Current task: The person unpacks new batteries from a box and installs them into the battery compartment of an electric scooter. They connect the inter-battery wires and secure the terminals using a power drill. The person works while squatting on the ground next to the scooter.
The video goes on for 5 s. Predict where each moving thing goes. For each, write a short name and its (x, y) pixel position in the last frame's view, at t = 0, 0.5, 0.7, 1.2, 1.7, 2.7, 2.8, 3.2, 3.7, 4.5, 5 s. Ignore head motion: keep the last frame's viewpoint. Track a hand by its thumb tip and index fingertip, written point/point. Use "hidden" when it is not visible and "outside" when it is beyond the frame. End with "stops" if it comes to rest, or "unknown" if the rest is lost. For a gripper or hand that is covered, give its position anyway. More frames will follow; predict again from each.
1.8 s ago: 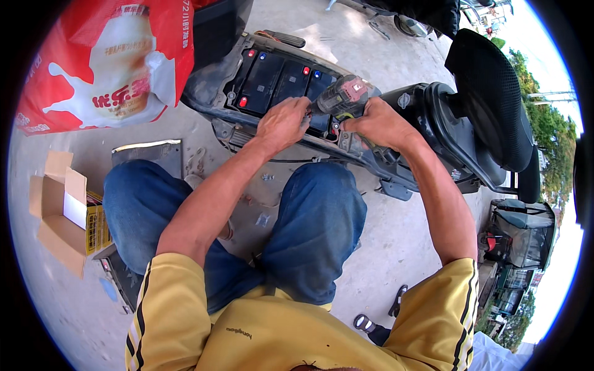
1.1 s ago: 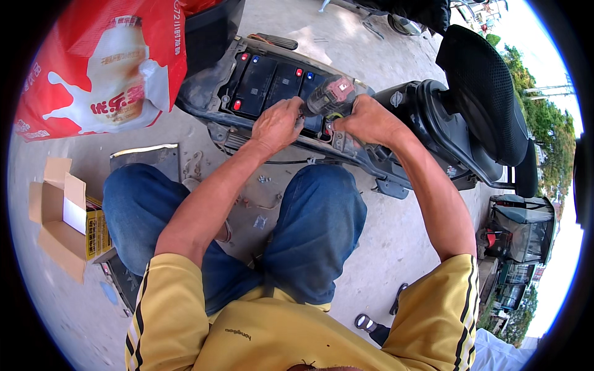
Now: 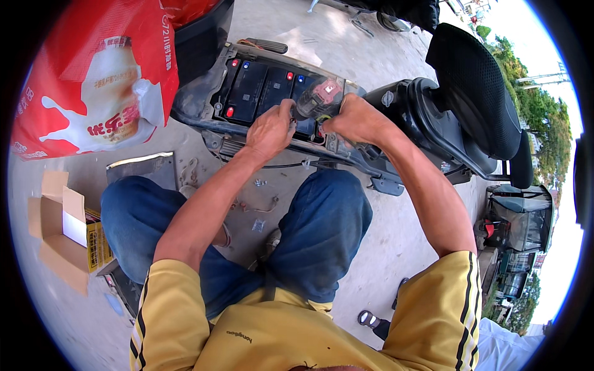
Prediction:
dark cordless drill with red back: (325, 100) (322, 103) (322, 102) (330, 103) (380, 178) hidden hidden hidden hidden hidden hidden
left hand: (292, 125)/(289, 105) (293, 124)/(290, 105) (291, 124)/(288, 104) (292, 123)/(289, 107) (300, 124)/(299, 114) (318, 116)/(313, 113) (319, 115)/(314, 112) (317, 121)/(311, 116) (312, 128)/(315, 120) (258, 187)/(260, 184) (264, 185)/(265, 180)
right hand: (329, 128)/(337, 131) (332, 129)/(340, 125) (331, 130)/(337, 127) (336, 132)/(340, 122) (364, 193)/(372, 185) (301, 273)/(307, 271) (301, 272)/(306, 271) (386, 205)/(387, 199) (342, 98)/(334, 94) (334, 89)/(327, 87) (328, 85)/(325, 82)

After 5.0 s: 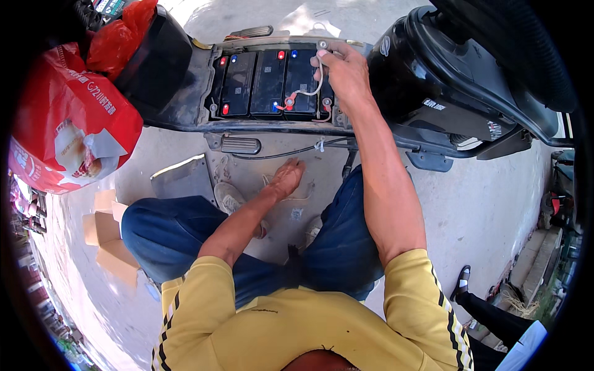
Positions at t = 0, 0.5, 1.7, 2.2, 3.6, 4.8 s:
grey battery jumper wire: (317, 89) (318, 93) (312, 97) (312, 99) (298, 98) (299, 97)
small terminal screw: hidden (312, 179) (302, 53) (300, 58) hidden hidden
left hand: (299, 173)/(300, 167) (305, 182)/(310, 176) (297, 58)/(296, 53) (296, 57)/(297, 54) (320, 55)/(322, 55) (324, 57)/(322, 53)
right hand: (318, 52)/(318, 50) (317, 57)/(314, 55) (307, 64)/(303, 64) (305, 68)/(303, 68) (319, 88)/(322, 82) (318, 85)/(320, 82)

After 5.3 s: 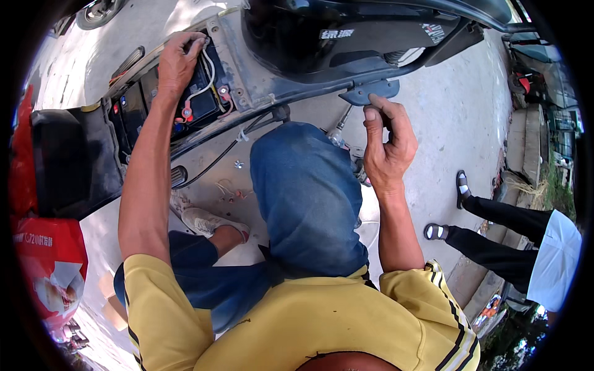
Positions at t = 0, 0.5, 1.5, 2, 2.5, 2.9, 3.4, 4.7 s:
dark cordless drill with red back: hidden (341, 198) (258, 24) (214, 22) (213, 20) (213, 17) (215, 16) (212, 10)
grey battery jumper wire: (210, 83) (204, 83) (229, 71) (232, 72) (232, 72) (232, 72) (231, 73) (227, 75)
left hand: (203, 40)/(202, 36) (197, 41)/(196, 36) (211, 40)/(214, 38) (212, 40)/(216, 38) (214, 40)/(214, 38) (213, 40)/(215, 38) (214, 40)/(214, 38) (222, 50)/(209, 33)
right hand: (362, 116)/(366, 102) (340, 218)/(355, 195) (249, 47)/(260, 55) (202, 33)/(217, 43) (202, 30)/(216, 43) (203, 25)/(217, 38) (203, 26)/(216, 39) (200, 22)/(210, 35)

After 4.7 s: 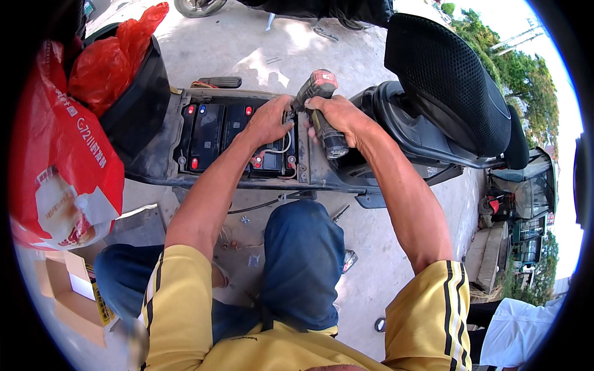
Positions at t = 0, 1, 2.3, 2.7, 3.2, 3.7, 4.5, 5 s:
dark cordless drill with red back: (319, 100) (316, 99) (312, 100) (377, 172) (355, 259) (338, 256) (333, 252) (330, 249)
left hand: (291, 124)/(290, 106) (293, 126)/(291, 106) (295, 124)/(291, 102) (289, 130)/(287, 107) (283, 137)/(285, 108) (206, 237)/(221, 211) (200, 245)/(214, 213) (200, 251)/(211, 224)
right hand: (308, 102)/(306, 115) (304, 104)/(305, 116) (298, 106)/(300, 114) (358, 192)/(354, 178) (338, 271)/(354, 257) (321, 268)/(341, 253) (306, 290)/(320, 278) (285, 305)/(296, 295)

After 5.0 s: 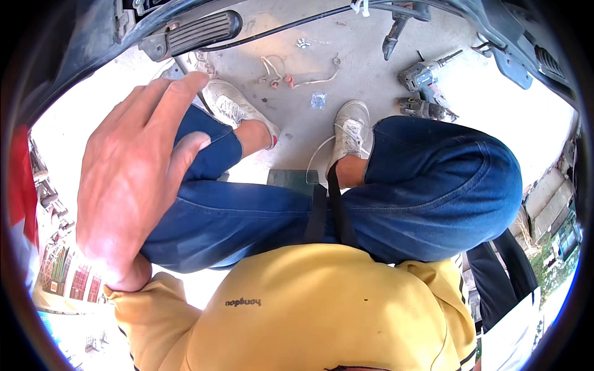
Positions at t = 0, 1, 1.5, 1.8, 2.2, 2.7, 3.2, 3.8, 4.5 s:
white paper sheet: hidden hidden hidden hidden (328, 189) (302, 188) (302, 188) (302, 188) hidden
left hand: (185, 138)/(195, 78) (239, 84)/(229, 60) (209, 130)/(202, 86) (189, 163)/(194, 114) (203, 140)/(221, 91) (207, 123)/(210, 89) (221, 106)/(223, 104) (289, 83)/(293, 74) (294, 92)/(298, 80)
right hand: (355, 160)/(371, 149) (396, 180)/(405, 174) (374, 112)/(383, 102) (358, 111)/(366, 103) (353, 128)/(359, 122) (397, 202)/(399, 197) unknown

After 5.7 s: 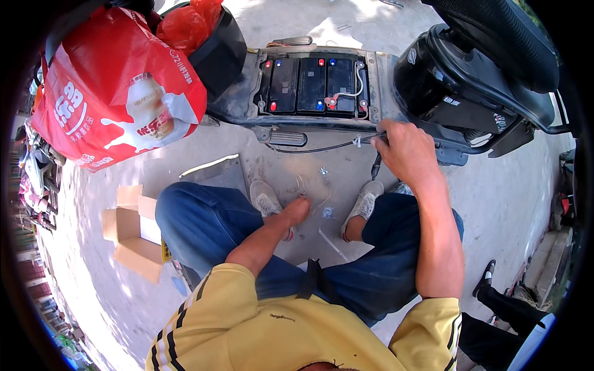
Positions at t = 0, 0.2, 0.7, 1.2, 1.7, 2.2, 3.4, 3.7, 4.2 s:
left hand: (304, 210)/(306, 207) (305, 210)/(307, 207) (305, 212)/(305, 209) (302, 211)/(305, 209) (305, 212)/(305, 208) (302, 211)/(306, 208) (304, 209)/(306, 207) (305, 209)/(307, 208) (287, 194)/(286, 185)
right hand: (377, 141)/(385, 132) (376, 142)/(384, 133) (377, 144)/(385, 135) (378, 145)/(387, 137) (377, 146)/(385, 138) (375, 147)/(383, 141) (377, 148)/(383, 139) (378, 148)/(387, 142) (380, 150)/(388, 144)

